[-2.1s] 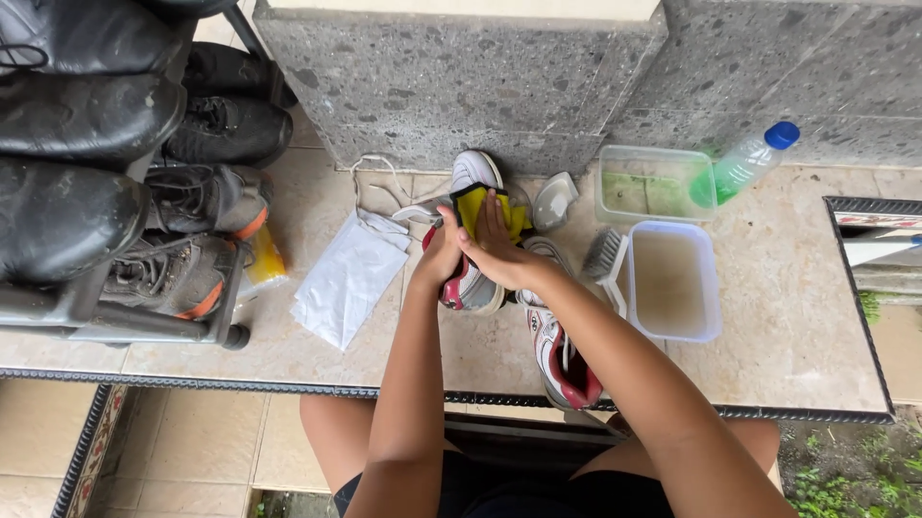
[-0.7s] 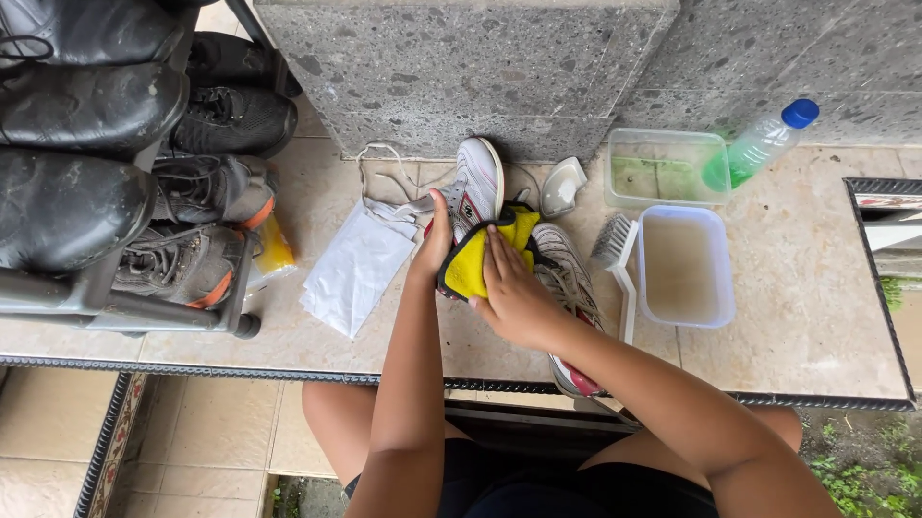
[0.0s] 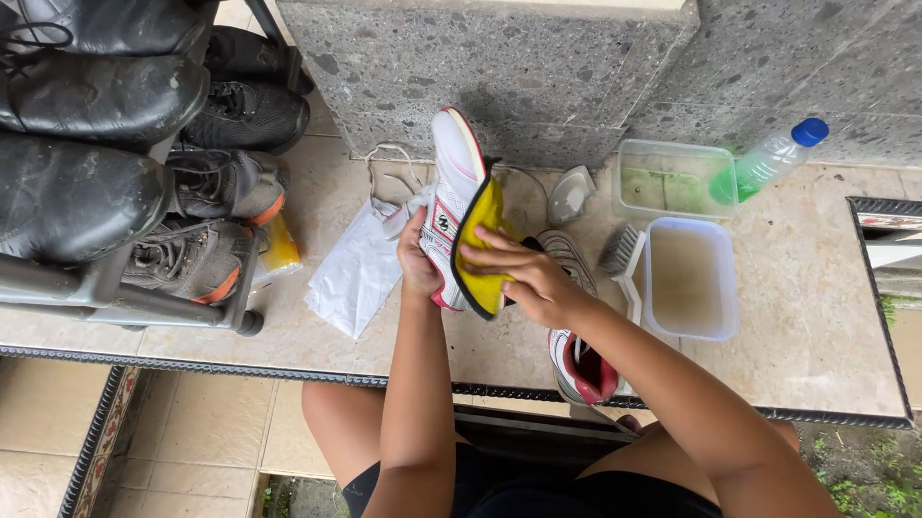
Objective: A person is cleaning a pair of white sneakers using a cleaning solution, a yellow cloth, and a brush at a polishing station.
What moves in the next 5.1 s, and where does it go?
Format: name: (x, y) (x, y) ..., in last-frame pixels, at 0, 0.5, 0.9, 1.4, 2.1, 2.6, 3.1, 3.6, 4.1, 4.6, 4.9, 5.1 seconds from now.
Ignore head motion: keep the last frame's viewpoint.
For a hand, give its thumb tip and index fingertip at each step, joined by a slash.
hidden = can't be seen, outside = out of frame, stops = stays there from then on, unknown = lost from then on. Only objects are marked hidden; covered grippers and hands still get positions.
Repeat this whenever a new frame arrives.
white and red unlaced sneaker: (455, 209) (462, 204) (446, 203) (453, 202) (439, 195) (454, 194) (450, 202) (467, 207) (441, 200) (433, 199) (450, 200) (468, 190)
yellow and grey cloth: (483, 245) (512, 218) (487, 253) (489, 231) (547, 233) (504, 240) (501, 244) (501, 242) (498, 257) (541, 236) (531, 235) (479, 237)
left hand: (429, 198)/(467, 200) (422, 197)/(454, 195) (414, 200)/(445, 193) (425, 193)/(455, 187) (397, 191)/(424, 184) (430, 201)/(458, 199) (425, 201)/(456, 198) (444, 200)/(475, 193) (415, 204)/(441, 194) (392, 207)/(415, 190) (405, 198)/(433, 185) (423, 194)/(477, 181)
right hand: (504, 275)/(465, 267) (533, 239)/(514, 230) (498, 274)/(482, 239) (498, 255)/(485, 224) (588, 243)/(561, 225) (522, 243)/(501, 213) (534, 235)/(490, 221) (506, 238)/(487, 200) (498, 268)/(487, 249) (578, 214)/(551, 215) (556, 226)/(538, 221) (488, 259)/(466, 224)

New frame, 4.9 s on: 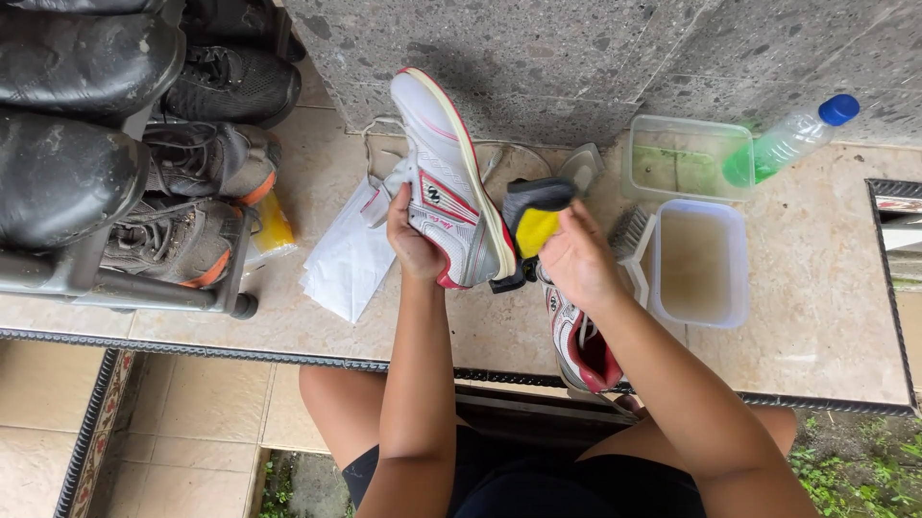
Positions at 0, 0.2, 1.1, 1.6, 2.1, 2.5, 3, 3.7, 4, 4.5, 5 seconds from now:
white and red unlaced sneaker: (448, 184) (467, 175) (476, 188) (473, 206) (466, 224) (469, 219) (472, 191) (451, 201) (461, 205) (457, 177) (466, 205)
yellow and grey cloth: (533, 223) (479, 225) (549, 226) (514, 212) (520, 227) (511, 227) (535, 209) (547, 203) (547, 197) (492, 209) (489, 194)
left hand: (400, 182)/(430, 167) (419, 178)/(477, 164) (552, 261)/(501, 216) (457, 209)/(487, 200) (463, 220)/(458, 199) (442, 212)/(455, 191) (445, 218)/(437, 168) (413, 195)/(463, 178) (441, 211)/(414, 165) (439, 178)/(419, 143) (452, 187)/(443, 165)
right hand: (560, 214)/(541, 207) (488, 248)/(465, 211) (556, 213)/(549, 208) (500, 233)/(518, 202) (522, 193)/(518, 200) (491, 207)/(512, 180) (535, 172)/(529, 164) (585, 158)/(568, 154) (566, 185)/(557, 161) (471, 246)/(446, 213) (457, 224)/(453, 176)

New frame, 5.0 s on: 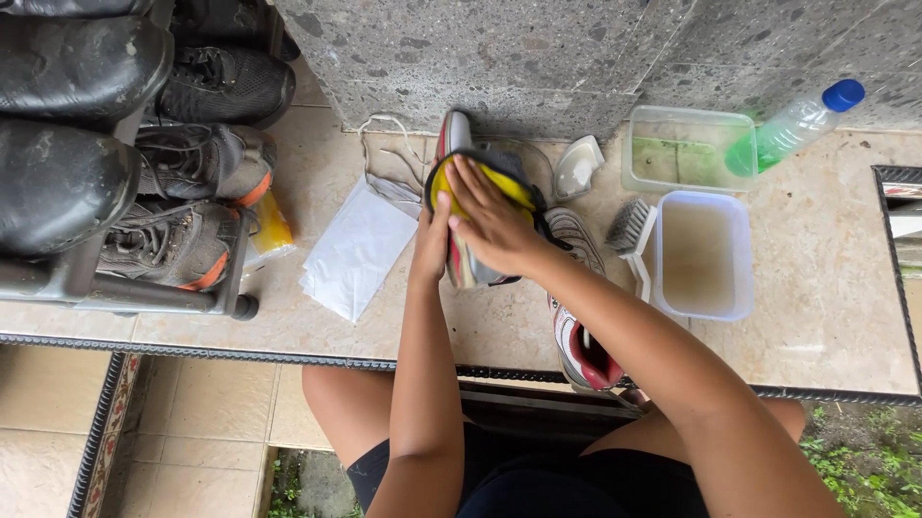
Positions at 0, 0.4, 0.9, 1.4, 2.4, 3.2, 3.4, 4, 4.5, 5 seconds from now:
white and red unlaced sneaker: (464, 201) (468, 189) (469, 205) (479, 204) (483, 217) (486, 186) (484, 194) (483, 199) (482, 192) (481, 206)
yellow and grey cloth: (487, 190) (496, 210) (497, 195) (493, 179) (503, 176) (520, 211) (511, 236) (515, 239) (508, 234) (513, 199)
left hand: (449, 184)/(440, 162) (469, 190)/(443, 174) (426, 164)/(449, 175) (425, 170)/(453, 167) (429, 170)/(460, 179) (463, 186)/(453, 155) (460, 188)/(453, 159) (462, 184)/(452, 149) stops
right hand: (455, 221)/(450, 172) (448, 266)/(456, 207) (460, 237)/(443, 194) (458, 209)/(463, 164) (472, 207)/(465, 167) (477, 286)/(479, 230) (476, 338)/(475, 265) (451, 348)/(477, 279) (472, 356)/(472, 278) (462, 259)/(486, 197)

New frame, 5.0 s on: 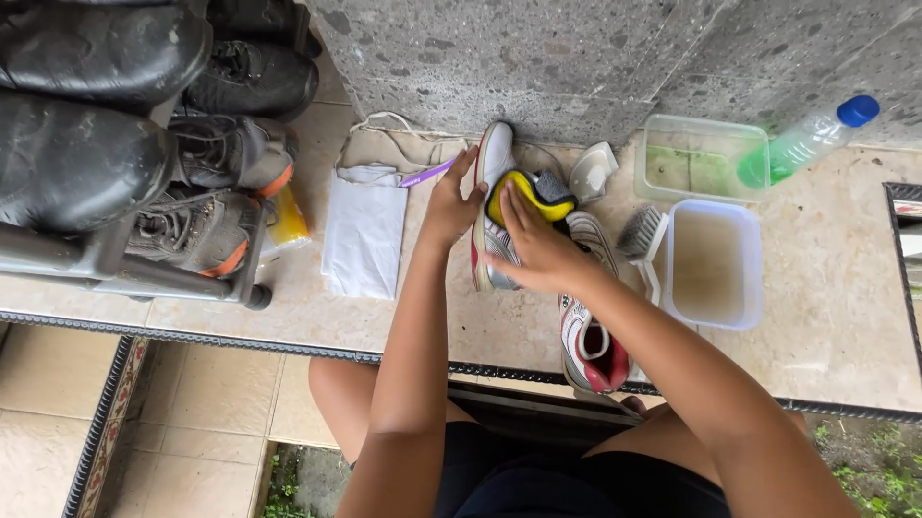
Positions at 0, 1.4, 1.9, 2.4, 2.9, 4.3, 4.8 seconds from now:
white and red unlaced sneaker: (494, 206) (496, 209) (473, 198) (455, 198) (484, 224) (484, 147) (487, 168)
yellow and grey cloth: (527, 199) (542, 216) (535, 227) (530, 219) (540, 203) (513, 129) (499, 127)
left hand: (482, 186)/(474, 147) (471, 189)/(467, 149) (466, 207)/(466, 182) (481, 284)/(469, 253) (494, 212)/(488, 223) (473, 107)/(482, 114) (463, 112)/(456, 102)
right hand: (476, 255)/(501, 196) (529, 249)/(534, 245) (543, 247)/(558, 181) (528, 224)/(534, 216) (547, 179)/(535, 179) (497, 129)/(503, 107) (491, 132)/(489, 113)

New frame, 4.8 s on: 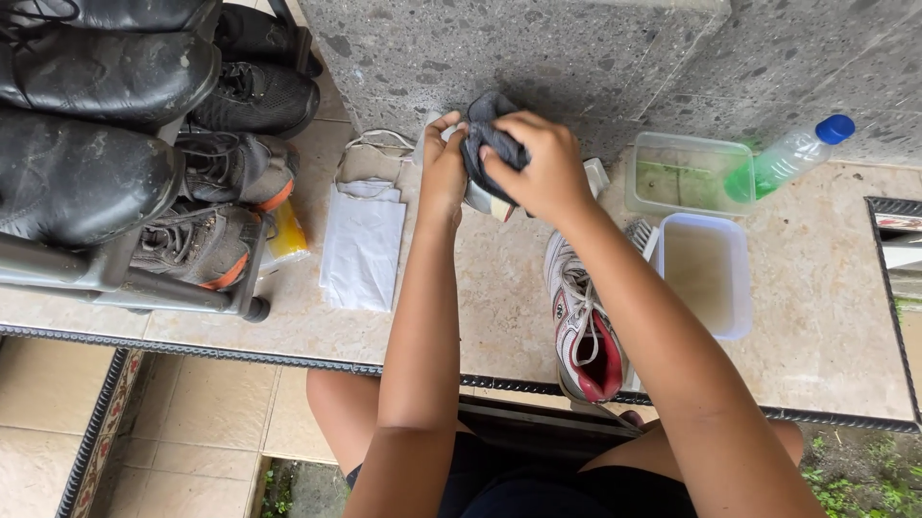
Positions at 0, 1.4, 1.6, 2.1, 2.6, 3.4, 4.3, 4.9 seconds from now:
white and red unlaced sneaker: (483, 180) (466, 155) (485, 170) (466, 148) (485, 183) (457, 172) (489, 116) (481, 132)
yellow and grey cloth: (494, 141) (490, 176) (529, 159) (494, 177) (501, 141) (474, 188) (507, 148) (488, 179)
left hand: (459, 126)/(453, 117) (399, 127)/(412, 106) (391, 152)/(419, 109) (396, 145)/(427, 106) (410, 134)/(451, 115) (424, 124)/(421, 125) (464, 103)/(414, 93) (452, 120)/(420, 87)
right hand: (487, 146)/(485, 128) (482, 176)/(478, 149) (502, 139)/(494, 146) (486, 189)/(477, 154) (487, 135)/(496, 124) (470, 193)/(470, 162) (496, 171)/(489, 168) (490, 217)/(473, 219)

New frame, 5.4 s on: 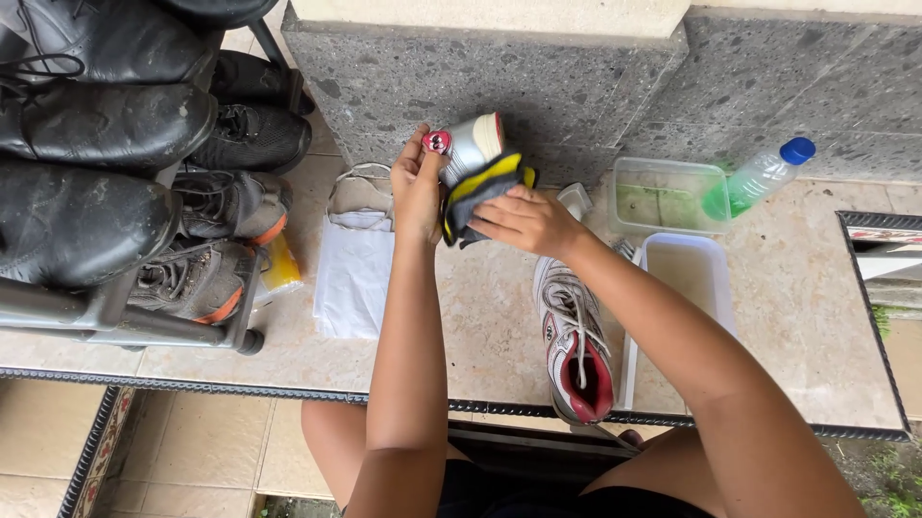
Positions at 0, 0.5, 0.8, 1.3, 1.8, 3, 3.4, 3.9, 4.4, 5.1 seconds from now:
white and red unlaced sneaker: (470, 161) (467, 177) (470, 258) (479, 257) (484, 238) (482, 245) (482, 250) (482, 250) (479, 249) (478, 241)
yellow and grey cloth: (486, 196) (510, 270) (563, 206) (559, 201) (544, 194) (481, 189) (490, 204) (478, 227) (484, 208) (489, 234)
left hand: (441, 146)/(428, 125) (427, 167)/(433, 137) (457, 279)/(475, 272) (452, 233)/(459, 242) (481, 198)/(477, 212) (447, 236)/(483, 223) (451, 240)/(487, 229) (449, 240)/(476, 225) (448, 236)/(478, 223) (442, 234)/(473, 217)
right hand: (482, 218)/(470, 221) (513, 236)/(504, 230) (602, 176)/(596, 174) (595, 169)/(579, 167) (547, 171)/(556, 161) (485, 208)/(478, 197) (495, 227)/(480, 212) (482, 229)/(476, 219) (489, 221)/(481, 210) (485, 233)/(482, 224)

